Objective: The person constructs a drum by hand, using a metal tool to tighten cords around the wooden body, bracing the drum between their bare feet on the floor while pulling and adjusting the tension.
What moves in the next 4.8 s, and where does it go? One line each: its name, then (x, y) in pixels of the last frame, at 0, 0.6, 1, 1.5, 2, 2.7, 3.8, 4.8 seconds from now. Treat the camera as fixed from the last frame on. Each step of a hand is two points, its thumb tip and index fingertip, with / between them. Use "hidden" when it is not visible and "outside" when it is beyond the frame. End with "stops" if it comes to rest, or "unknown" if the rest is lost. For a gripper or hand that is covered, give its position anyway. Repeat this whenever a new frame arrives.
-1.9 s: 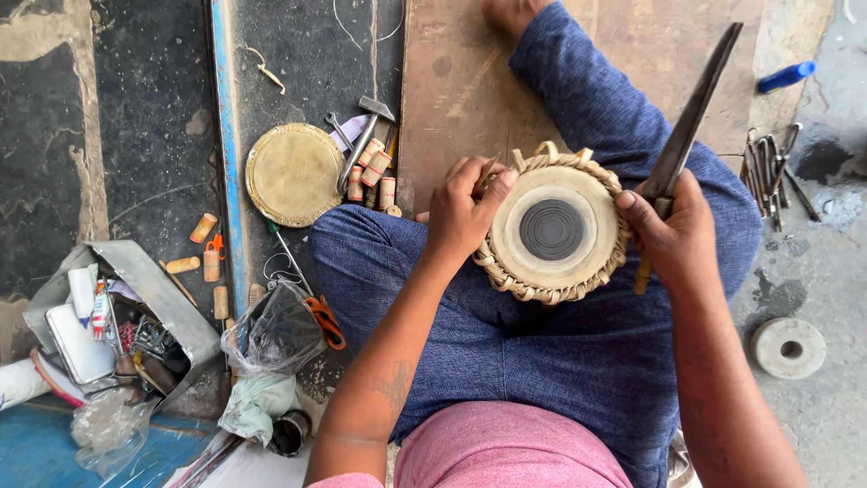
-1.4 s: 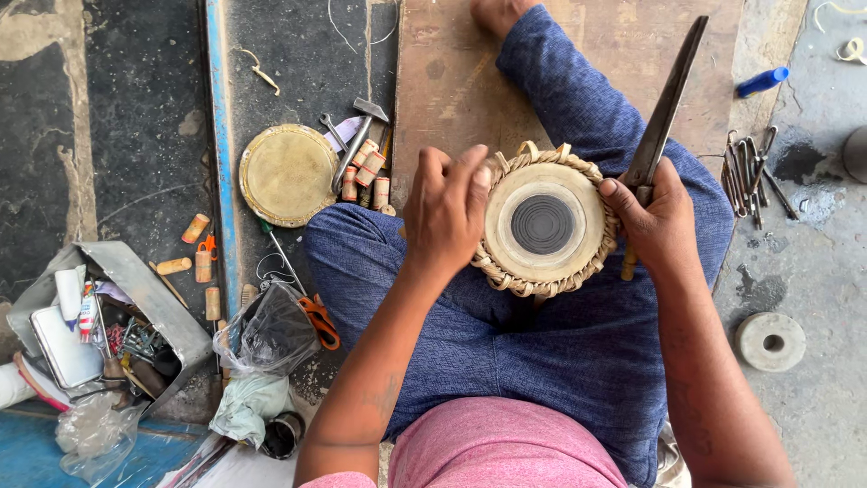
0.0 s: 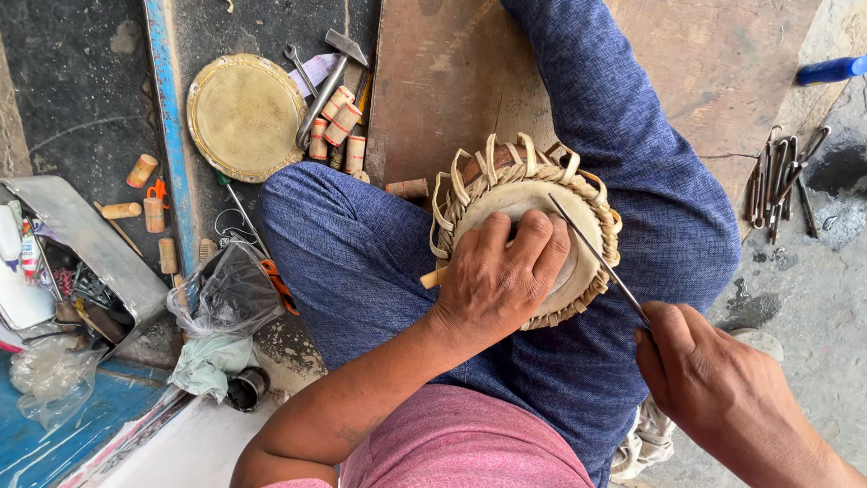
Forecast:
long metal knife with wooden handle: (612, 275) (612, 284) (609, 298) (602, 312) (595, 332) (643, 335) (686, 231) (681, 237)
flat bamboo stick: (435, 278) (435, 266) (430, 260) (430, 255) (437, 247) (331, 51) (439, 220) (424, 267)
left hand: (548, 251)/(554, 219) (557, 253)/(555, 229) (557, 258)/(554, 228) (560, 266)/(557, 238) (565, 274)/(563, 251) (356, 93)/(350, 61) (442, 241)/(441, 218) (540, 255)/(541, 245)
right hand: (633, 346)/(648, 320) (621, 350)/(650, 348) (611, 364)/(638, 361) (595, 376)/(624, 375) (581, 392)/(607, 391) (614, 381)/(623, 384) (607, 261)/(630, 261) (607, 265)/(626, 269)

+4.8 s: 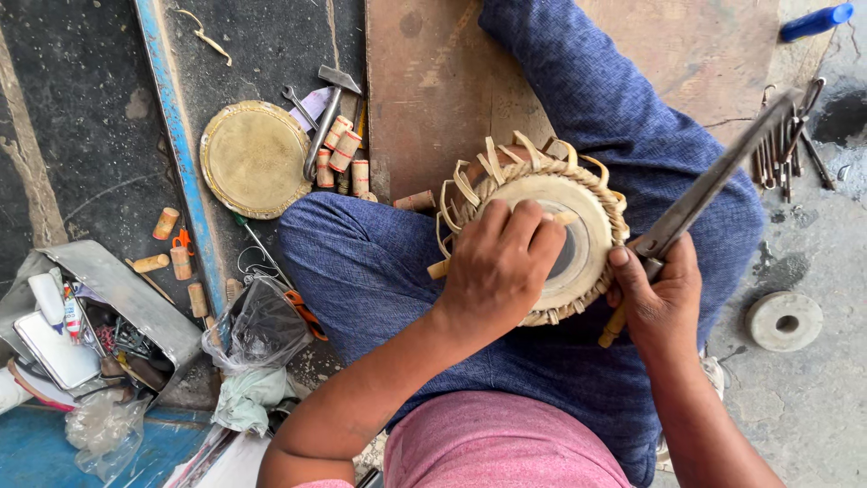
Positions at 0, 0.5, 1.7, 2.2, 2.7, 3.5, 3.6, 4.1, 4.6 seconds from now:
small laced tabla drum: (542, 230) (529, 224) (525, 218) (524, 216) (526, 218) (529, 217) (536, 218) stops
long metal knife with wooden handle: (688, 210) (624, 270) (619, 286) (609, 302) (599, 317) (629, 346) (664, 331) (677, 253) (691, 214)
flat bamboo stick: (440, 268) (440, 270) (442, 256) (440, 248) (442, 242) (399, 212) (331, 190) (465, 152) (448, 198)
left hand: (551, 243)/(551, 233) (552, 242)/(556, 202) (566, 251)/(562, 222) (565, 257)/(563, 232) (566, 264)/(564, 242) (514, 244)/(535, 235) (469, 181)/(503, 168) (456, 179)/(468, 142) (441, 215)/(448, 183)
right hand: (619, 248)/(638, 249) (639, 326)/(666, 321) (633, 348)/(652, 345) (607, 365)/(630, 360) (590, 378)/(613, 373) (590, 394)/(589, 391) (614, 367)/(613, 367) (602, 292)/(624, 285) (618, 254)/(646, 250)

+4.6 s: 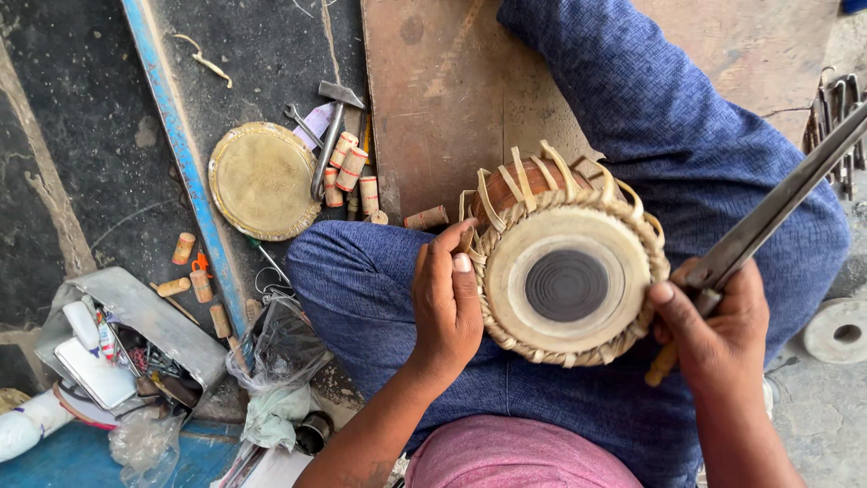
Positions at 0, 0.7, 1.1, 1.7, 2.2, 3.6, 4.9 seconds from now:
small laced tabla drum: (564, 264) (572, 268) (571, 265) (577, 265) (568, 255) (551, 245) (554, 230)
long metal knife with wooden handle: (742, 241) (726, 289) (756, 223) (722, 251) (694, 267) (671, 280) (666, 308)
flat bamboo stick: (467, 237) (469, 252) (476, 289) (463, 277) (468, 299) (468, 283) (472, 256)
left hand: (461, 257)/(466, 221) (465, 272)/(469, 242) (475, 298)/(480, 283) (581, 259)/(584, 248) (588, 253)/(585, 223) (601, 258)/(593, 229) (610, 270)/(606, 241)
right hand: (658, 286)/(690, 280) (640, 313)/(670, 308) (661, 263)/(694, 261) (641, 281)/(673, 280) (705, 331)/(737, 322) (693, 351)/(725, 348) (666, 378)/(698, 376)

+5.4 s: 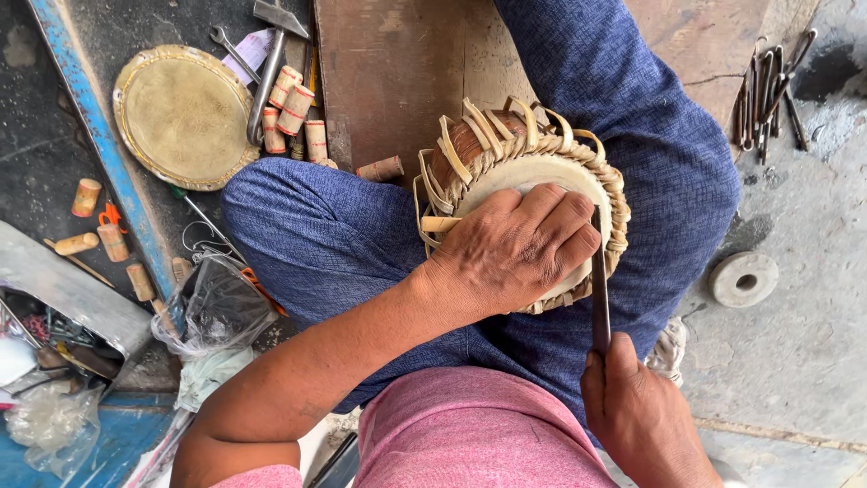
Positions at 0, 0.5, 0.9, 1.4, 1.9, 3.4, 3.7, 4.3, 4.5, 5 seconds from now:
small laced tabla drum: (526, 207) (530, 211) (558, 227) (542, 261) (536, 249) (536, 214) (556, 209) (550, 223) (544, 219) (543, 208)
long metal knife with wooden handle: (600, 298) (588, 337) (692, 291) (647, 271) (667, 244) (681, 233) (705, 232) (667, 237) (653, 254) (624, 266)
flat bamboo stick: (439, 224) (431, 196) (390, 233) hidden hidden hidden (632, 468) (441, 245) (435, 258) (429, 249)
left hand: (574, 250)/(576, 227) (556, 256)/(575, 237) (543, 243)/(579, 219) (492, 168)/(505, 143) (452, 190)/(457, 164) (530, 280)/(538, 243) (544, 298)/(553, 273) (572, 242)/(578, 220) (563, 223)/(565, 197) (573, 235)/(580, 199)
right hand: (587, 362)/(613, 362) (577, 384)/(576, 378) (643, 329)/(640, 324) (573, 298)/(594, 296) (591, 275)/(612, 272) (601, 267)/(625, 256) (622, 257)/(649, 256) (614, 277)/(629, 280) (641, 309)/(666, 313) (640, 338)/(660, 321)

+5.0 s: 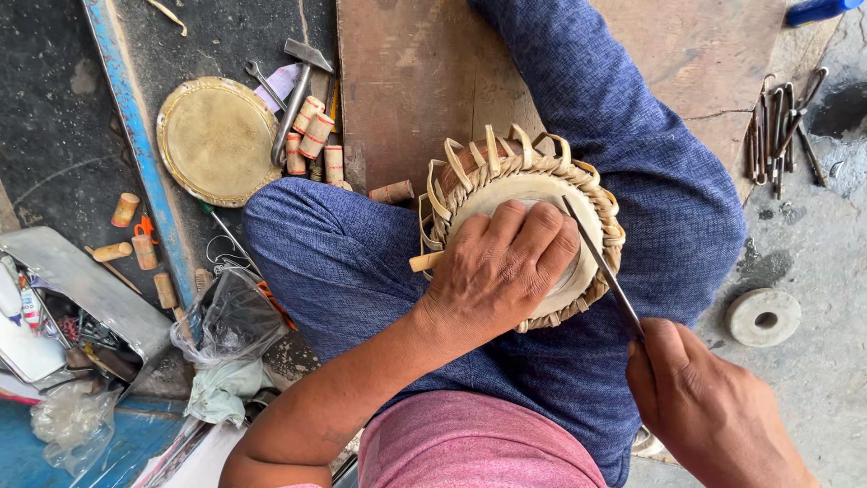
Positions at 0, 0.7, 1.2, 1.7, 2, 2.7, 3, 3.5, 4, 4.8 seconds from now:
small laced tabla drum: (526, 228) (521, 224) (521, 223) (523, 228) (525, 234) (509, 238) (518, 230) (511, 239) (520, 234) (512, 238)
long metal knife with wooden handle: (614, 286) (611, 297) (600, 313) (589, 324) (580, 333) (615, 330) (652, 305) (689, 212) (642, 255) (637, 263)
flat bamboo stick: (427, 262) (434, 249) (435, 243) (439, 238) (443, 234) (498, 106) (499, 129) (423, 218) (436, 199) (421, 213)
left hand: (557, 254)/(562, 221) (569, 259)/(565, 233) (568, 269)/(563, 243) (568, 274)/(568, 251) (564, 278)/(573, 260) (466, 120)/(506, 87) (481, 140)/(496, 118) (424, 230)/(429, 200) (430, 214)/(435, 193) (439, 208)/(429, 196)
right hand: (627, 356)/(647, 340) (610, 368)/(637, 369) (590, 376)/(613, 373) (570, 385)/(595, 389) (554, 390)/(580, 391) (571, 368)/(583, 366) (575, 329)/(600, 326) (612, 245)/(641, 241) (573, 283)/(602, 276) (568, 281)/(590, 278)

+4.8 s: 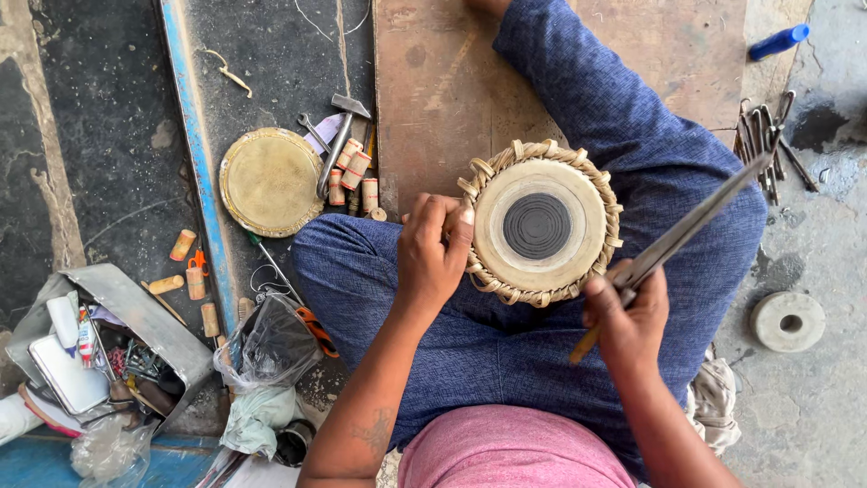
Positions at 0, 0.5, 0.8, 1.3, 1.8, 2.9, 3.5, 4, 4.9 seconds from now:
small laced tabla drum: (538, 224) (536, 226) (530, 225) (540, 225) (544, 225) (539, 200) (539, 201) (540, 200) (530, 199)
long metal knife with wooden handle: (657, 255) (677, 155) (708, 217) (687, 187) (688, 163) (624, 254) (622, 267) (620, 284) (680, 279)
flat bamboo stick: (452, 220) (469, 301) (436, 252) (476, 295) (455, 264) (457, 241) (457, 233) (460, 224) (461, 134)
left hand: (469, 213)/(459, 206) (493, 287)/(474, 296) (462, 247)/(443, 232) (501, 285)/(476, 294) (498, 258)/(493, 237) (565, 218)/(566, 185) (571, 222)/(567, 197) (575, 230)/(573, 196) (457, 140)/(462, 112)
right hand: (594, 279)/(615, 276) (619, 202)/(640, 196) (629, 244)/(655, 238) (621, 218)/(644, 217) (622, 203)/(645, 199) (642, 310)/(657, 292) (645, 326)/(662, 318) (631, 349)/(650, 340) (645, 322)/(647, 318)

